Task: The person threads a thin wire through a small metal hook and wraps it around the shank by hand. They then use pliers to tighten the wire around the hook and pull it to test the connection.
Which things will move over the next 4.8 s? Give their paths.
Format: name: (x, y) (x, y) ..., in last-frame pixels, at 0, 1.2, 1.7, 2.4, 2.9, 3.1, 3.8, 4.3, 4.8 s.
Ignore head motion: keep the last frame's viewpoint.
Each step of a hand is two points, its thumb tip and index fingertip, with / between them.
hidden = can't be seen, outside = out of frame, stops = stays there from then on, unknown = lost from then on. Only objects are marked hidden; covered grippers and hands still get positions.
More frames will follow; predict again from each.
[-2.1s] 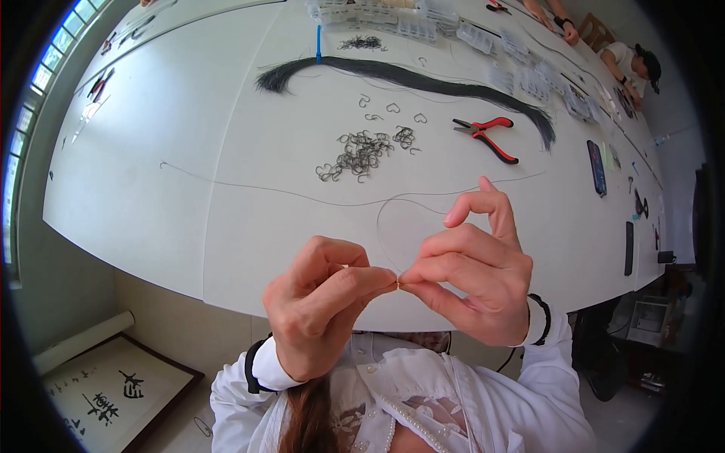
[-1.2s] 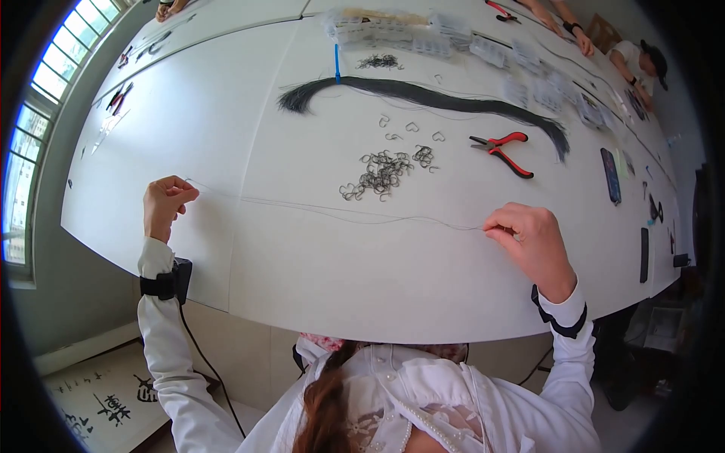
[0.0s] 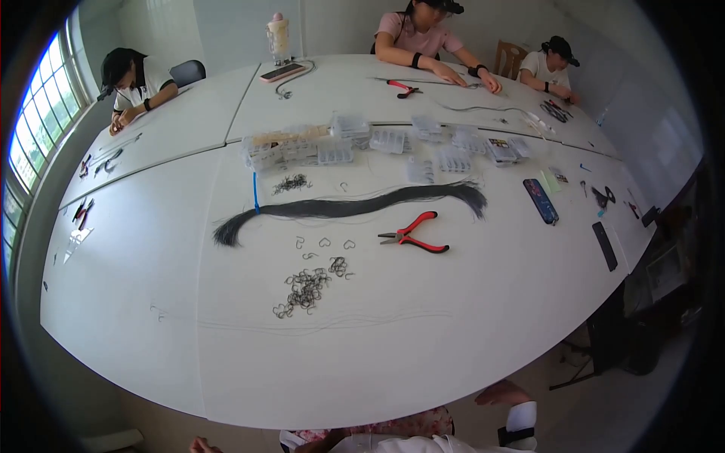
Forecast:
thin wire strand: hidden hidden hidden hidden hidden hidden (302, 224) (291, 195) (323, 190)
left hand: (199, 438)/(196, 438) (239, 424)/(242, 424) (262, 431)/(269, 433) (262, 423)/(272, 429) (221, 439)/outside (185, 415)/(190, 435) (240, 272)/(229, 265) (276, 204)/(273, 189) (313, 196)/(311, 189)
right hand: (482, 397)/(477, 394) (482, 381)/(479, 378) (513, 345)/(509, 344) (531, 333)/(528, 331) (598, 356)/(599, 352) (578, 240)/(577, 232) (309, 223)/(312, 221) (298, 194)/(298, 193) (326, 181)/(331, 184)

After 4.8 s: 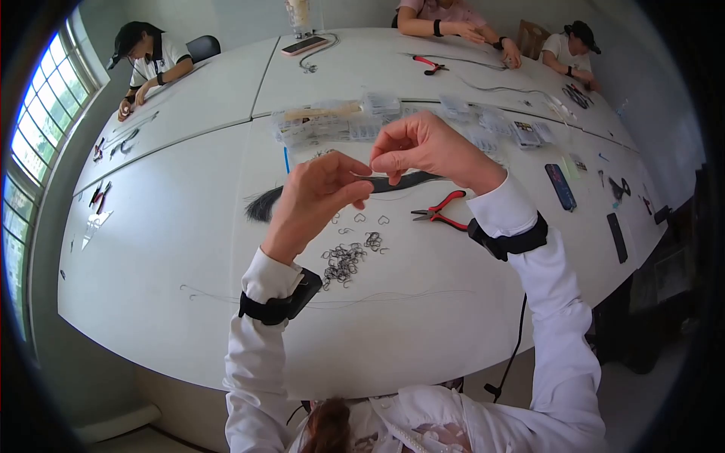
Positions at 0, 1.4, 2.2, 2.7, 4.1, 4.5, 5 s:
thin wire strand: (373, 173) (422, 293) (377, 279) (384, 282) (428, 258) (436, 250) (402, 236)
small metal hook: hidden hidden hidden hidden (359, 243) (382, 218) (392, 218)
left hand: (364, 179)/(359, 171) (380, 283)/(377, 278) (334, 291)/(330, 286) (347, 297)/(345, 285) (354, 246)/(350, 239) (379, 220)/(359, 196) (391, 225)/(385, 217)
right hand: (377, 165)/(380, 167) (418, 235)/(407, 207) (408, 276)/(410, 269) (356, 301)/(345, 278) (392, 240)/(397, 240) (405, 221)/(407, 219) (397, 216)/(399, 215)

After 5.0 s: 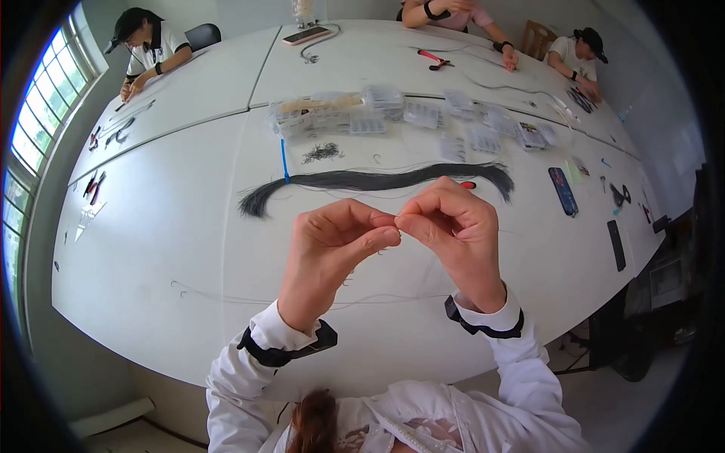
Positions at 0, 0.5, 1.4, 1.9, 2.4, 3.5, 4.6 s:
thin wire strand: (406, 243) (395, 258) (396, 269) (393, 270) (389, 272) (394, 258) (390, 255)
small metal hook: (395, 223) (373, 205) (378, 213) (378, 214) (377, 215) (391, 255) (381, 235)
left hand: (394, 231)/(388, 222) (365, 201)/(369, 212) (376, 213)/(374, 225) (382, 225)/(384, 227) (389, 231)/(391, 235) (392, 261)/(388, 270) (379, 243)/(374, 246)
right hand: (400, 221)/(403, 220) (388, 228)/(379, 218) (404, 214)/(402, 211) (397, 221)/(393, 216) (397, 216)/(391, 216) (399, 258)/(396, 245) (397, 237)/(396, 225)

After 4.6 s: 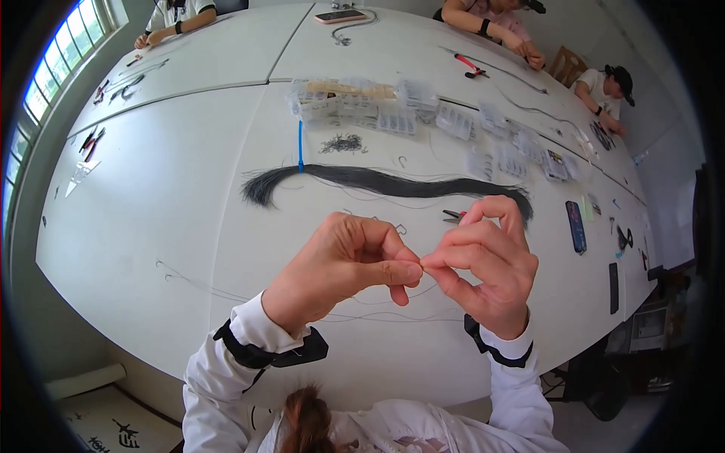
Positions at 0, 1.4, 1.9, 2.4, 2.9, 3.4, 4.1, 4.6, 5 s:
thin wire strand: (425, 289) (458, 267) (464, 239) (478, 242) (479, 246) (444, 250) (428, 255) (428, 262) (425, 267)
small metal hook: (419, 265) (417, 266) (417, 246) (387, 244) (401, 254) (409, 251) (417, 257) stops
left hand: (416, 275)/(409, 276) (407, 273)/(399, 272) (404, 246)/(396, 253) (383, 233)/(374, 240) (388, 257)/(379, 260) (393, 262)/(386, 260) (393, 267)/(397, 259) stops
right hand: (432, 267)/(439, 257) (441, 273)/(447, 242) (388, 257)/(347, 265) (588, 213)/(581, 193) (543, 218)/(559, 152) (479, 246)/(483, 240) (455, 272)/(444, 243) (446, 267)/(446, 247) (448, 270)/(446, 249)

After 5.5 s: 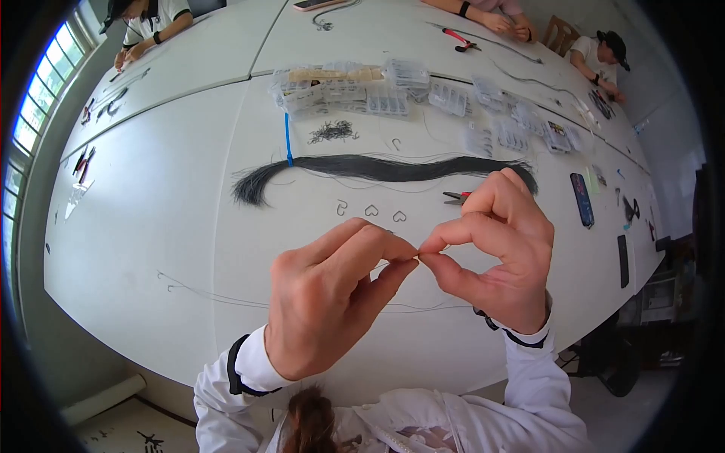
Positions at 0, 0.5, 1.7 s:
thin wire strand: (424, 258) (424, 256) (411, 231)
small metal hook: (417, 257) (416, 256) (377, 224)
left hand: (396, 264)/(395, 260) (399, 265)/(396, 259) (358, 237)/(350, 238)
right hand: (436, 252)/(443, 243) (435, 258)/(436, 241) (387, 280)/(390, 267)

